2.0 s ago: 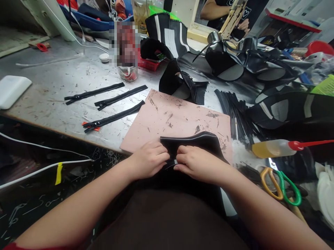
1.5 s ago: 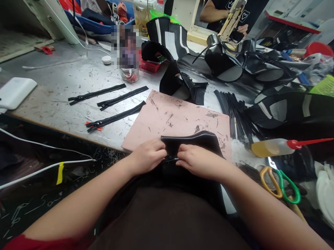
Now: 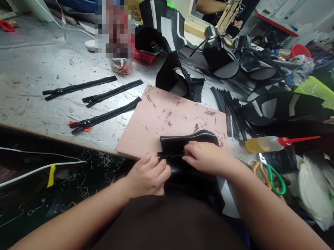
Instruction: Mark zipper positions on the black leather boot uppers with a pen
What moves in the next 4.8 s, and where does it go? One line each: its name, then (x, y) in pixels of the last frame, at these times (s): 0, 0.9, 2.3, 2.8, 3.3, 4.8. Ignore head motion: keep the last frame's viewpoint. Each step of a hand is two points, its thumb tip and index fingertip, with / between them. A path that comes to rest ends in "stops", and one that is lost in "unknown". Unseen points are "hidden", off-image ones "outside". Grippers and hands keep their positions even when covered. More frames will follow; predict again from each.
black leather boot upper: (194, 160) (197, 157) (201, 155) stops
left hand: (166, 177)/(167, 166) (169, 174)/(178, 162) (182, 169)/(188, 160) (182, 164)/(188, 160) (196, 167)/(199, 158) (194, 162)/(201, 157)
right hand: (184, 156)/(188, 159) (191, 151)/(192, 156) (208, 150)/(211, 154) (204, 151)/(206, 155) (216, 152)/(221, 154) (217, 150)/(227, 146)

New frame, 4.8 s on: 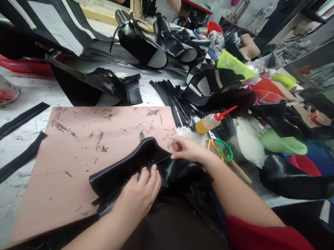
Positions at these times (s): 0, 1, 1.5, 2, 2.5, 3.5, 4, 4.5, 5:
black leather boot upper: (154, 172) (151, 168) (160, 176) (153, 175) (150, 178) (153, 178) stops
white marking pen with yellow band: hidden (183, 128) (233, 150) (159, 190) (159, 185) (144, 190) (143, 190) (143, 190) (146, 185)
left hand: (150, 187)/(158, 174) (134, 196)/(151, 179) (131, 216)/(142, 195) (127, 222)/(135, 198) (125, 218)/(134, 198) (123, 218)/(125, 193) stops
right hand: (172, 158)/(178, 149) (185, 128)/(183, 127) (198, 143)/(194, 140) (140, 188)/(140, 190) (152, 178)/(150, 181) (130, 190)/(134, 194) (130, 190)/(133, 195) (130, 190)/(135, 196) (135, 183)/(139, 190)

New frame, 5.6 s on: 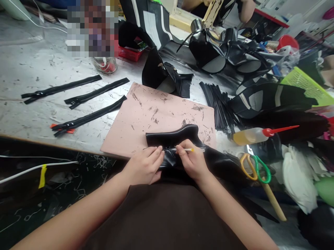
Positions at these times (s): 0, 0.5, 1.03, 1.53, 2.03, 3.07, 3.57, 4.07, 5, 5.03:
black leather boot upper: (190, 149) (190, 149) (190, 149) (190, 150) (188, 151) (188, 177) (189, 190) (191, 205) (182, 202) (181, 200)
white marking pen with yellow band: (188, 149) (188, 149) (188, 149) (187, 149) (276, 153) (208, 131) (208, 131) (208, 131) (208, 130) (207, 129)
left hand: (158, 167)/(163, 152) (159, 167)/(163, 153) (159, 167)/(163, 153) (159, 167)/(163, 153) (161, 172)/(165, 155) (144, 196)/(158, 165) unknown
right hand: (178, 146)/(178, 154) (178, 146)/(179, 154) (178, 145)/(177, 152) (178, 145)/(177, 152) (253, 142)/(238, 153) (219, 172)/(192, 168) unknown

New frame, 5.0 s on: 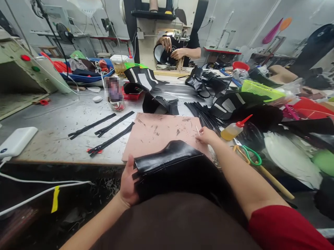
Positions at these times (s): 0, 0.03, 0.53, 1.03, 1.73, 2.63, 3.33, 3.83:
white marking pen with yellow band: (198, 133) (198, 133) (222, 143) (199, 184) (191, 186) (197, 182) stops
left hand: (136, 155)/(157, 153) (136, 156)/(157, 153) (147, 165)/(157, 167) (150, 180)/(158, 182) (153, 178)/(162, 181) stops
right hand: (198, 137)/(199, 132) (197, 138)/(198, 132) (207, 139)/(206, 137) (190, 185)/(180, 186) (178, 185)/(173, 188) (183, 181)/(178, 184) (182, 180)/(179, 184) (183, 181)/(180, 187)

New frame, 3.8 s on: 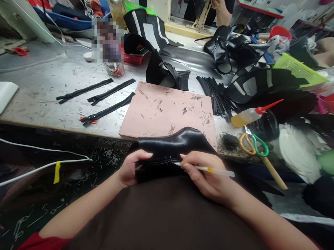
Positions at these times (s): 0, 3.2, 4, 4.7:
black leather boot upper: (182, 153) (149, 126) (155, 136) (155, 139)
white marking pen with yellow band: (205, 169) (204, 125) hidden hidden
thin black leather strap: hidden hidden (131, 80) (150, 111)
left hand: (150, 156)/(161, 160) (131, 137)/(145, 133) (138, 152)/(146, 135) (135, 151)/(143, 142)

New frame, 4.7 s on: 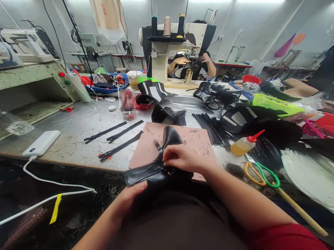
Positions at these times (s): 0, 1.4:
left hand: (147, 182)/(153, 173) (140, 174)/(151, 169)
right hand: (165, 164)/(165, 161) (168, 183)/(164, 169)

